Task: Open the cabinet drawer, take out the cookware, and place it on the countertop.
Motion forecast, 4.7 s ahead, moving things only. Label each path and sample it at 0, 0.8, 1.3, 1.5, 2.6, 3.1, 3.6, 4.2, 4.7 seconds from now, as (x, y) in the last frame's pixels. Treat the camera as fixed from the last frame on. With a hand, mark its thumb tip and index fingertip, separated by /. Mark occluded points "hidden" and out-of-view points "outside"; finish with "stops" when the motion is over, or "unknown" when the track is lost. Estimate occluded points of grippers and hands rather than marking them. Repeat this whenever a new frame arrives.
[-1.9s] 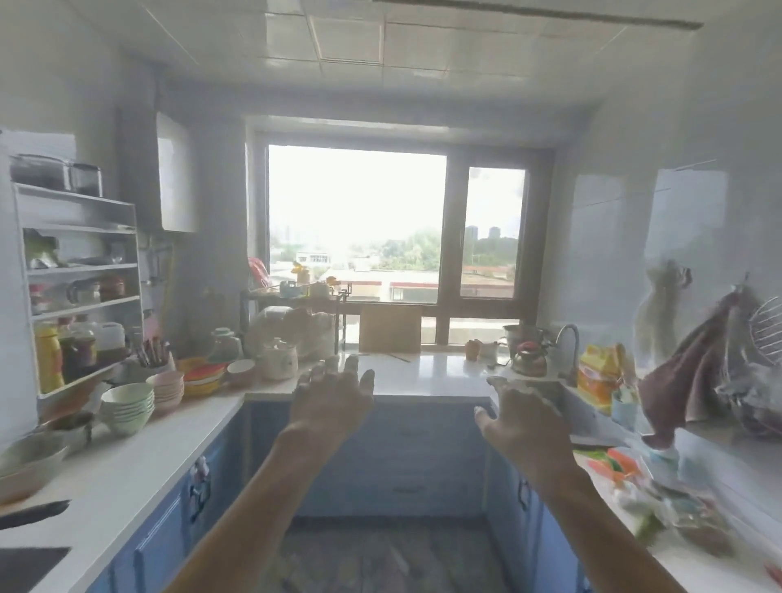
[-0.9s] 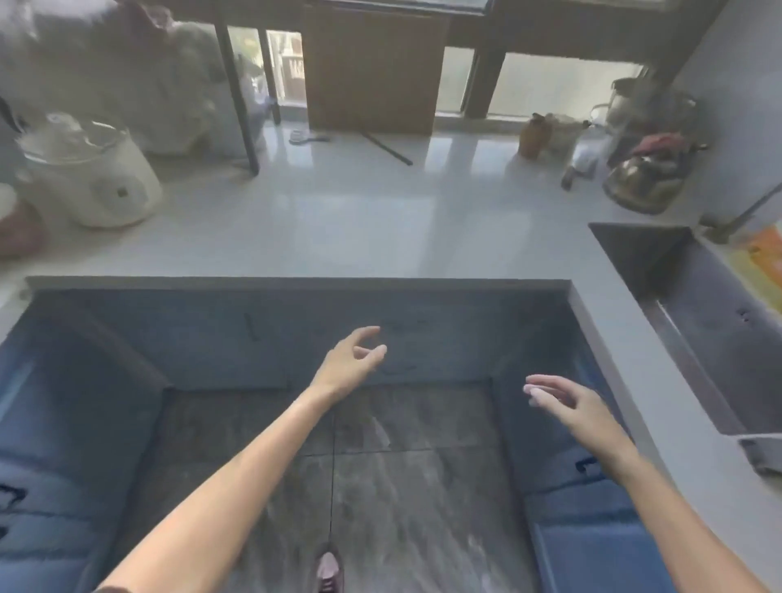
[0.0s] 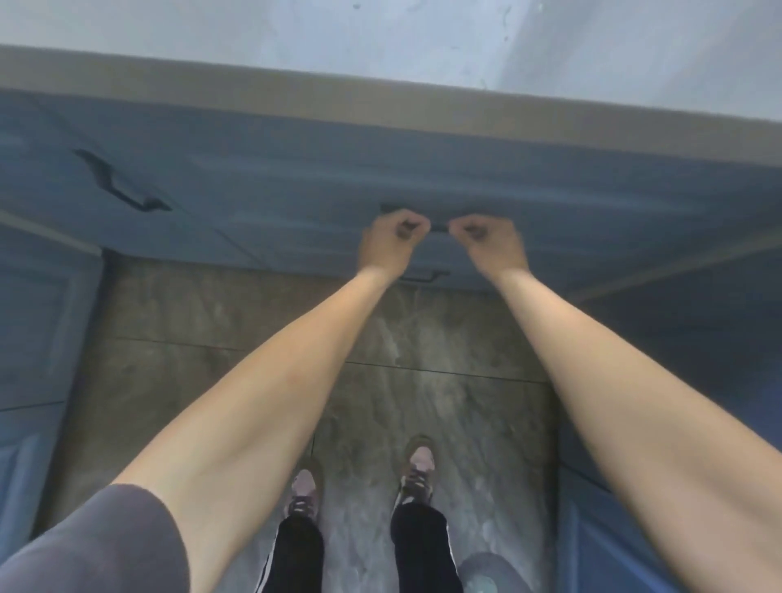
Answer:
blue drawer with wire rack: (434, 214) (406, 381) (420, 478) (413, 504) (424, 496) stops
two-handled steel pot: hidden (405, 265) (405, 265) (405, 265) (405, 265) (405, 265) (389, 338) (401, 338) (448, 353)
left hand: (425, 228)/(424, 231) (410, 424)/(413, 423) (404, 510)/(406, 517) (402, 524)/(403, 528) unknown
right hand: (451, 230)/(445, 228) (440, 419)/(437, 414) (428, 506)/(427, 499) (422, 526)/(423, 530) outside (541, 404)/(540, 387) (493, 352)/(498, 341) (538, 361)/(541, 338) unknown

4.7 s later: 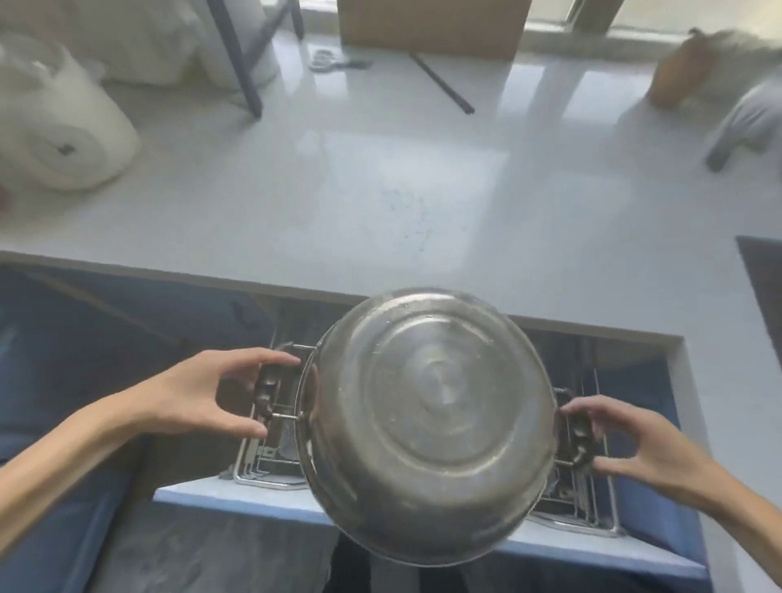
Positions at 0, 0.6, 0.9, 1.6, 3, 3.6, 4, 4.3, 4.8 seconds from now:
two-handled steel pot: (428, 422) (381, 196) (355, 187) (343, 195) stops
black frying pan: (343, 347) (343, 347) (343, 347) (343, 347) (581, 370) (618, 257) (620, 261) stops
left hand: (267, 441)/(303, 360) (252, 193)/(260, 177) (246, 177)/(258, 176) (274, 304)/(279, 293) (486, 330)/(496, 314) (545, 229)/(566, 223) (535, 236)/(552, 223) (544, 366)/(561, 335) outside
right hand: (589, 478)/(558, 409) (485, 169)/(492, 163) (446, 195)/(443, 189) (480, 288)/(484, 292) (705, 408)/(698, 393) (714, 286)/(707, 280) (695, 285)/(689, 274) (749, 428)/(742, 405) outside

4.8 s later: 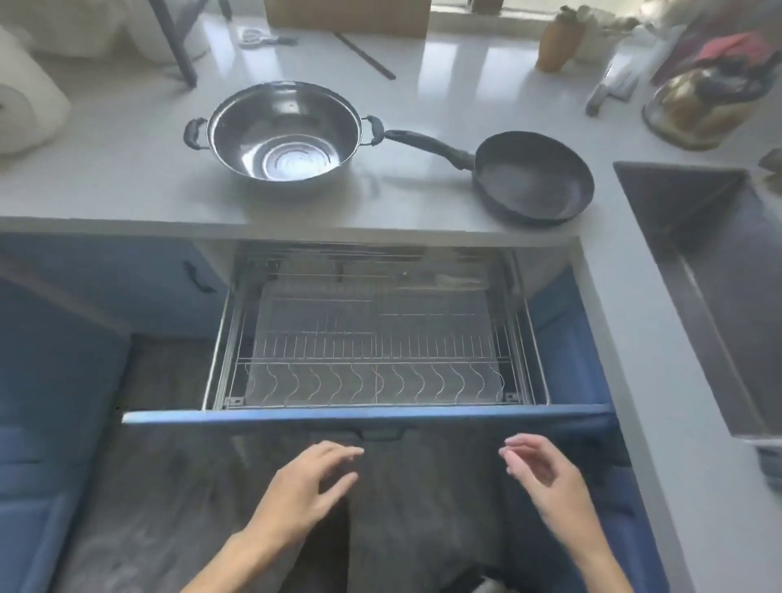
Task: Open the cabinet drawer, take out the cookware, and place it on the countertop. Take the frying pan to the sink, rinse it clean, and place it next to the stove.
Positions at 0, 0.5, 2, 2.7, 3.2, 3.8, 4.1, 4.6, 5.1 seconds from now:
blue drawer with wire rack: (373, 403) (373, 403) (376, 314) (378, 276) (383, 263) hidden hidden hidden hidden
black frying pan: (533, 177) (533, 177) (533, 177) (533, 177) (533, 177) (533, 177) (533, 177) (518, 188) (583, 181)
left hand: (360, 480)/(366, 455) (373, 487)/(364, 451) (370, 333)/(370, 335) (369, 278)/(368, 283) (371, 285)/(370, 273) (447, 137)/(458, 121) (441, 147)/(448, 137) (429, 160)/(447, 145) (507, 117)/(519, 111)
right hand: (499, 461)/(502, 450) (398, 486)/(400, 462) (390, 333)/(389, 334) (387, 278)/(386, 281) (395, 287)/(393, 279) (557, 171)/(563, 161) (601, 181)/(603, 173) (592, 191)/(584, 183) (660, 196)/(662, 181)

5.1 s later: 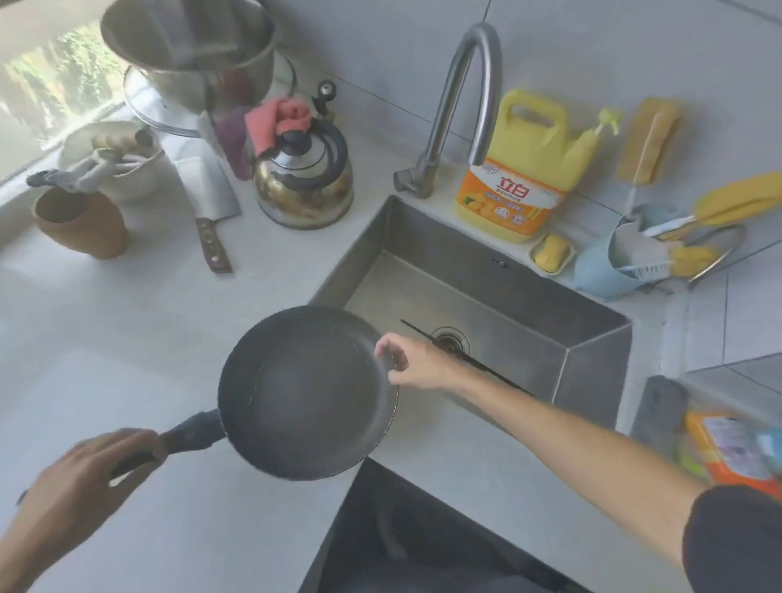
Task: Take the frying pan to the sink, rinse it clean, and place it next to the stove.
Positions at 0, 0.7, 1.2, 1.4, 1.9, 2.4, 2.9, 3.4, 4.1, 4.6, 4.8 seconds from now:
black frying pan: (308, 391) (479, 325) (456, 337) (455, 336) (454, 342) (454, 341) (459, 339) (446, 308) (425, 314) (442, 278) (419, 309)
left hand: (149, 475)/(154, 468) (397, 293)/(400, 294) (381, 319)/(387, 320) (379, 318)/(381, 320) (427, 190)/(422, 187) (400, 255)/(399, 232) (391, 308)/(395, 303) (354, 321)/(356, 311) (343, 309)/(348, 297) (340, 289)/(339, 274) (340, 285)/(335, 270)
right hand: (394, 379)/(378, 360) (527, 353)/(522, 336) (502, 354)/(498, 338) (499, 352)/(494, 336) (496, 357)/(492, 340) (497, 355)/(493, 340) (501, 361)/(493, 347) (495, 299)/(485, 291) (474, 308)/(459, 299) (499, 286)/(489, 274) (463, 324)/(455, 313)

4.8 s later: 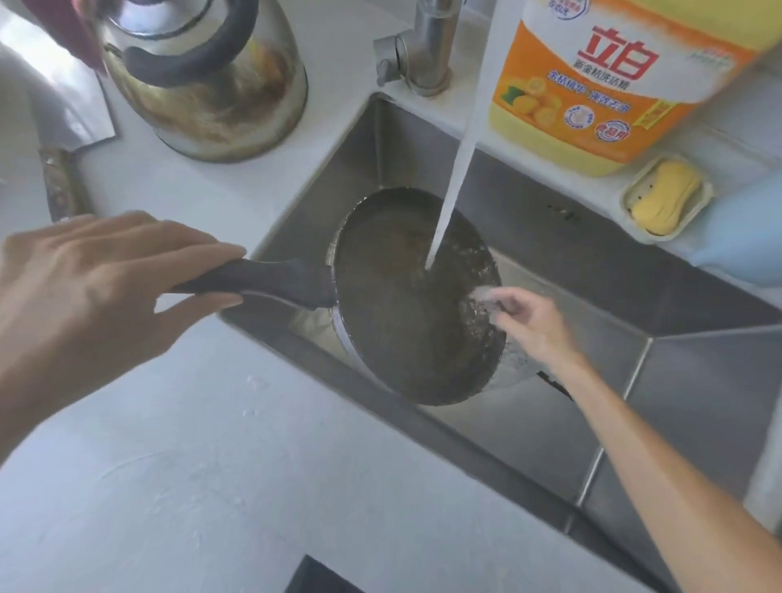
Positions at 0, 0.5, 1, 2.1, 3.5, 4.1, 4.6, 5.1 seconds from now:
black frying pan: (418, 296) (463, 255) (418, 309) (461, 268) hidden hidden (450, 259) (458, 292)
left hand: (229, 289)/(233, 250) (272, 359)/(270, 329) (232, 333)/(241, 294) (288, 293)/(300, 259) unknown
right hand: (491, 320)/(477, 305) (592, 229)/(563, 225) (498, 314)/(476, 303) (551, 239)/(537, 234) unknown

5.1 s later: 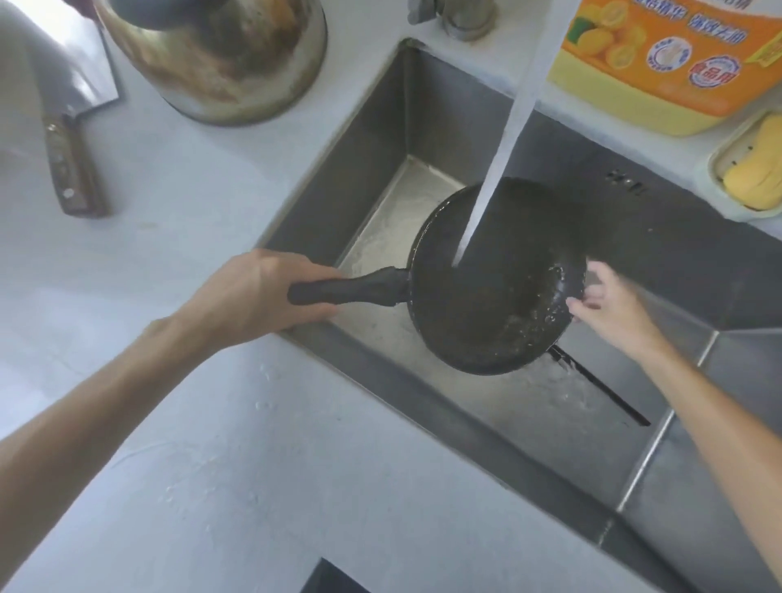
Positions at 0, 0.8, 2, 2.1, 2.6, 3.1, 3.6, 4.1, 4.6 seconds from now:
black frying pan: (496, 276) (488, 295) (496, 298) (495, 297) (561, 276) (670, 308) hidden hidden hidden
left hand: (335, 308)/(353, 293) (344, 300)/(353, 282) (369, 324)/(365, 304) (368, 316)/(367, 307) (385, 287)/(381, 270) (412, 274)/(409, 237) unknown
right hand: (566, 302)/(565, 271) (559, 316)/(551, 285) (562, 323)/(546, 285) (564, 321)/(548, 282) (623, 320)/(640, 298) (764, 388)/outside unknown

